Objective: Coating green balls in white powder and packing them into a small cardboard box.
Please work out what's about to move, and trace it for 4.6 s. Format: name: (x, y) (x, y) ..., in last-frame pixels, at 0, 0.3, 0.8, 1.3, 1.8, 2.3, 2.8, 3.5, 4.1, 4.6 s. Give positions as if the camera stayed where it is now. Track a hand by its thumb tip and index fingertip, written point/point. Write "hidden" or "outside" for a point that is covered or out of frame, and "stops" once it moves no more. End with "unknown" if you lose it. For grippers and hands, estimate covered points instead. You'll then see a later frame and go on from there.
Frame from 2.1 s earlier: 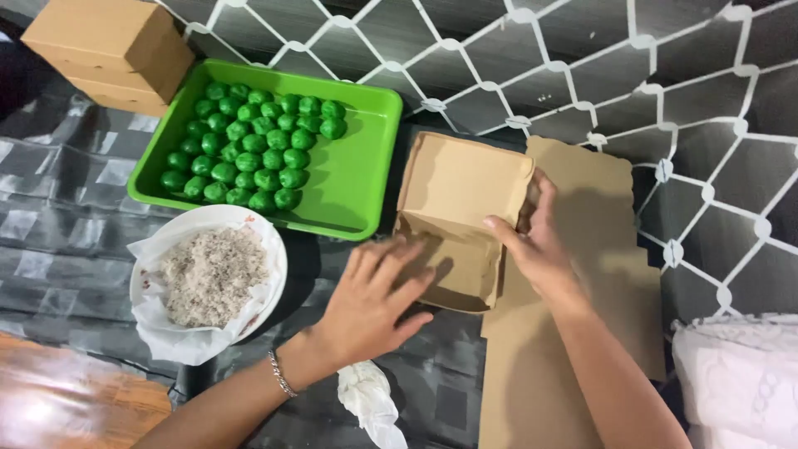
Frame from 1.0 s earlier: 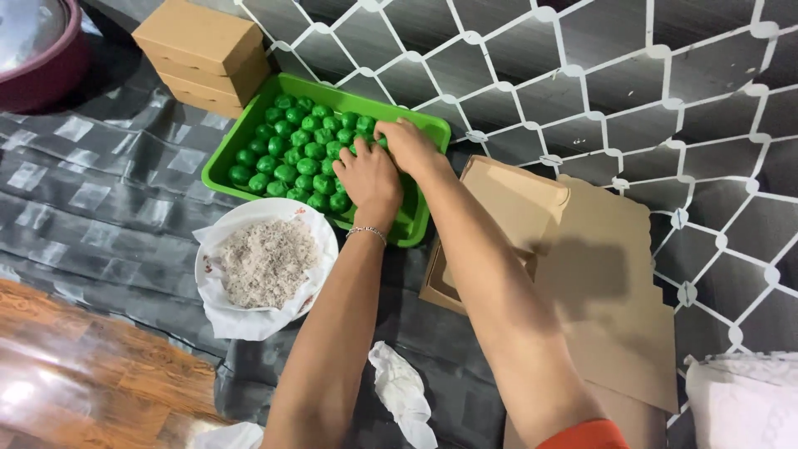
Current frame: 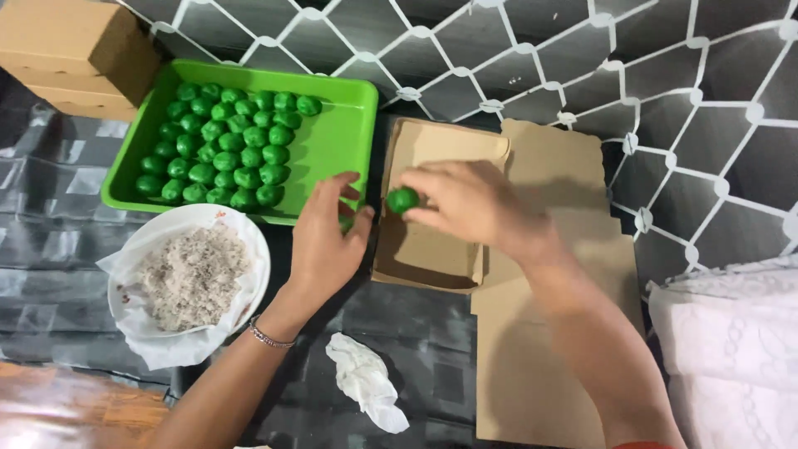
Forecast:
glossy green ball: (401, 200) (407, 237) (395, 225) stops
glossy green ball: (308, 106) (308, 106) (308, 106) (308, 106) (308, 106) (308, 106) (302, 96) (328, 91) (363, 84) (423, 218)
left hand: (368, 211)/(357, 177) (376, 228)/(375, 202) (374, 227)/(376, 212) (373, 226)/(376, 213) (370, 220)/(372, 208) (285, 124)/(284, 113) (289, 106)/(294, 99) (298, 107)/(299, 113) (349, 97)/(342, 86) (390, 211)/(384, 191)
right hand: (411, 207)/(400, 194) (412, 250)/(415, 231) (405, 236)/(413, 223) (402, 237)/(406, 221) (399, 233)/(407, 218) (322, 131)/(317, 121) (321, 102)/(318, 95) (313, 107)/(310, 115) (368, 109)/(370, 84) (421, 231)/(431, 209)

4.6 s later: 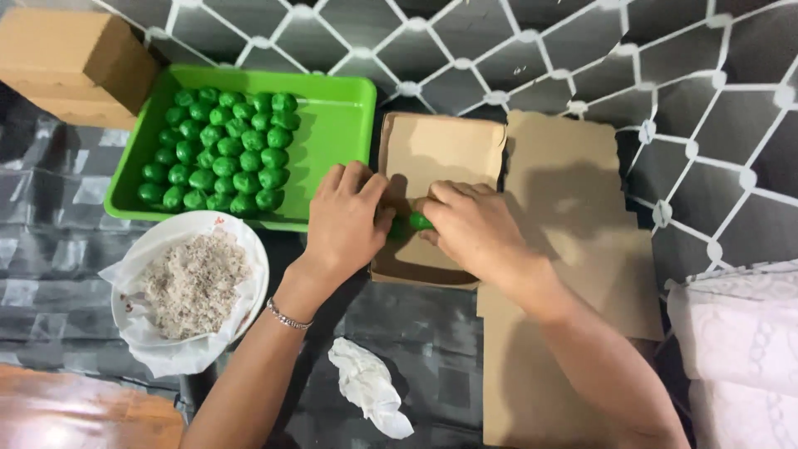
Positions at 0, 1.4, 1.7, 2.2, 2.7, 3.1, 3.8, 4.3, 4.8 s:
glossy green ball: (268, 200) (268, 200) (268, 200) hidden hidden hidden (444, 228) (440, 220) (439, 216)
left hand: (387, 214)/(380, 193) (398, 226)/(392, 205) (369, 213)/(357, 195) (247, 187)/(245, 187) (242, 184)/(238, 186) (339, 152)/(318, 159) (414, 219)/(419, 214) (418, 210)/(420, 214) (417, 211)/(422, 214)
right hand: (418, 235)/(428, 211) (422, 239)/(426, 219) (400, 212)/(409, 206) (275, 212)/(278, 194) (266, 204)/(272, 191) (352, 185)/(338, 145) (459, 235)/(467, 232) (471, 230)/(469, 226) (471, 227)/(463, 216)

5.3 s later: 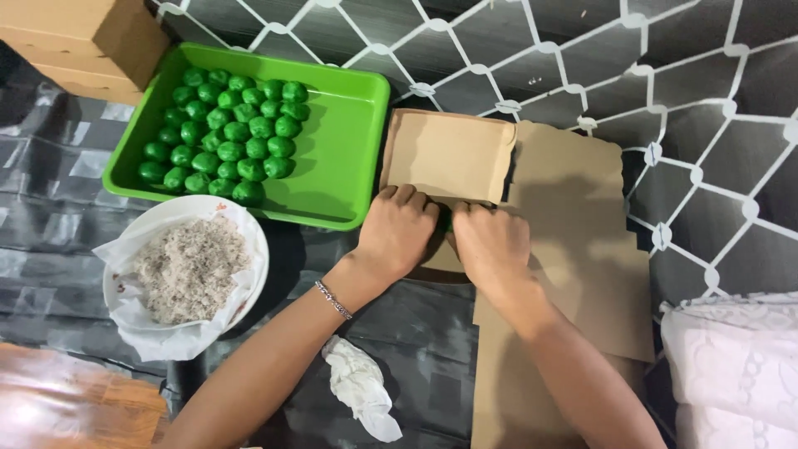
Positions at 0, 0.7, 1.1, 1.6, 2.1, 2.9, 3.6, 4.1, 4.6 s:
glossy green ball: (277, 167) (277, 167) (277, 169) hidden hidden (399, 249) (396, 246) stops
left hand: (421, 214)/(427, 213) (243, 167)/(250, 169) (240, 157)/(249, 167) (271, 148)/(267, 165) (364, 198)/(373, 205) (379, 241)/(385, 231) (380, 242)/(382, 229) (377, 239)/(378, 224) (265, 153)/(265, 154)
right hand: (476, 235)/(470, 219) (304, 164)/(305, 159) (277, 186)/(277, 163) (270, 178)/(262, 155) (397, 209)/(368, 185) (401, 259)/(396, 245) (400, 255)/(394, 242) (393, 254)/(396, 234) (305, 172)/(302, 159)

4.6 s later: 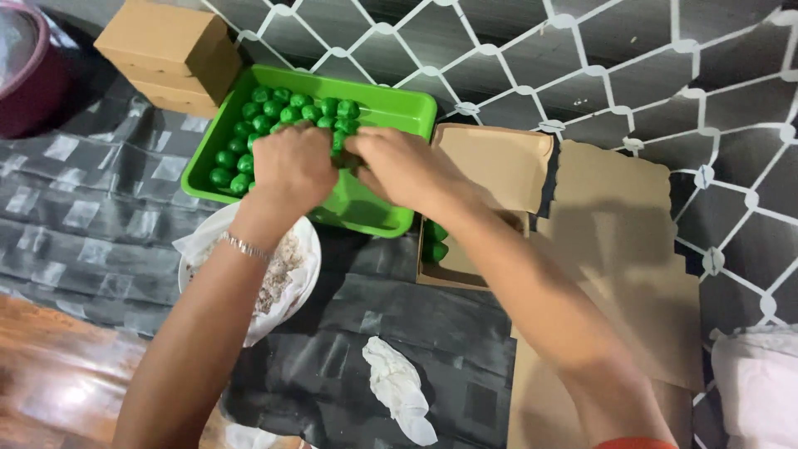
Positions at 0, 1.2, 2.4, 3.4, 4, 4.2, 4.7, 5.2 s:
glossy green ball: hidden hidden (488, 240) (465, 255) hidden hidden hidden hidden
glossy green ball: (340, 140) (340, 140) (340, 140) (340, 140) (340, 140) (340, 140) (340, 140) (353, 158)
left hand: (323, 159)/(322, 160) (325, 150)/(325, 152) (418, 234)/(432, 211) (418, 236)/(433, 221) (405, 205)/(403, 195) (333, 155)/(331, 164) (321, 137)/(312, 135) (345, 124)/(329, 127)
right hand: (360, 177)/(358, 165) (336, 165)/(340, 164) (499, 255)/(501, 247) (470, 259)/(464, 245) (435, 221)/(432, 205) (390, 161)/(378, 158) (344, 132)/(337, 129) (354, 113)/(350, 120)

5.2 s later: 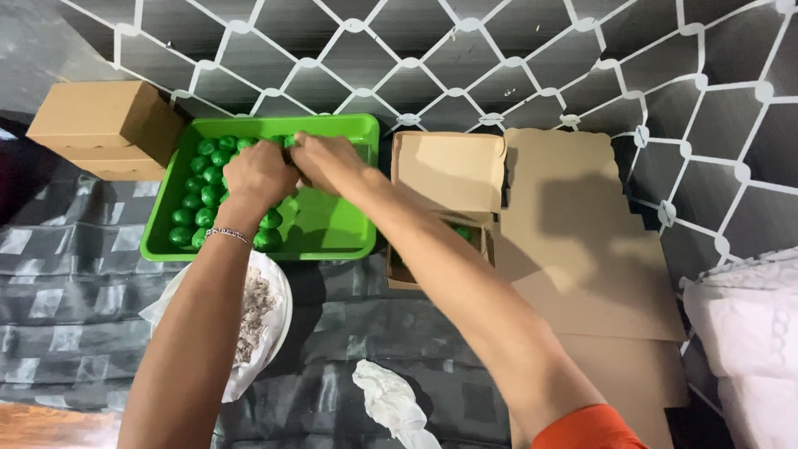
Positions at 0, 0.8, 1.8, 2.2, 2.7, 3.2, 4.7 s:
glossy green ball: (309, 192) (335, 215) (442, 217) (461, 255) stops
left hand: (289, 162)/(277, 167) (327, 223)/(319, 228) (419, 225)/(418, 217) (424, 258)/(420, 256) (437, 267)/(428, 251) (425, 261)/(427, 251) (429, 227)/(436, 230)
right hand: (295, 150)/(294, 157) (346, 216)/(346, 212) (439, 239)/(463, 222) (465, 276)/(483, 255) (473, 266)/(480, 258) (472, 267)/(474, 251) (490, 247)/(477, 241)

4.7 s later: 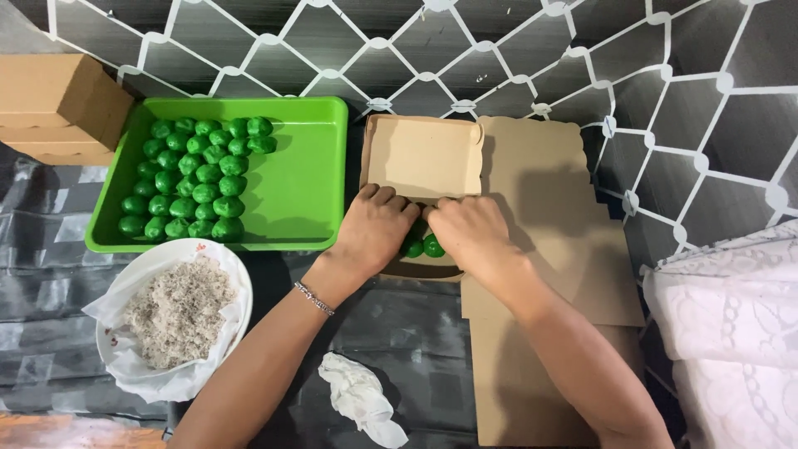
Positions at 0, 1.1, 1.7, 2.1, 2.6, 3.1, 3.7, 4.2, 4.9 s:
glossy green ball: (418, 229) (420, 227) (417, 227) (416, 218) (417, 216) (417, 218) (402, 219) stops
left hand: (400, 214)/(407, 217) (400, 212)/(405, 220) (410, 239)/(411, 222) (403, 247)/(409, 233) (409, 251)/(411, 230) (397, 244)/(403, 223) (374, 239)/(380, 229) (388, 233)/(392, 233) (372, 199)/(370, 190)
right hand: (461, 234)/(449, 228) (463, 232)/(451, 229) (456, 228)/(455, 237) (456, 232)/(452, 230) (470, 236)/(437, 212) (462, 234)/(436, 211) (464, 240)/(447, 224) (460, 240)/(446, 222) (410, 215)/(419, 211)

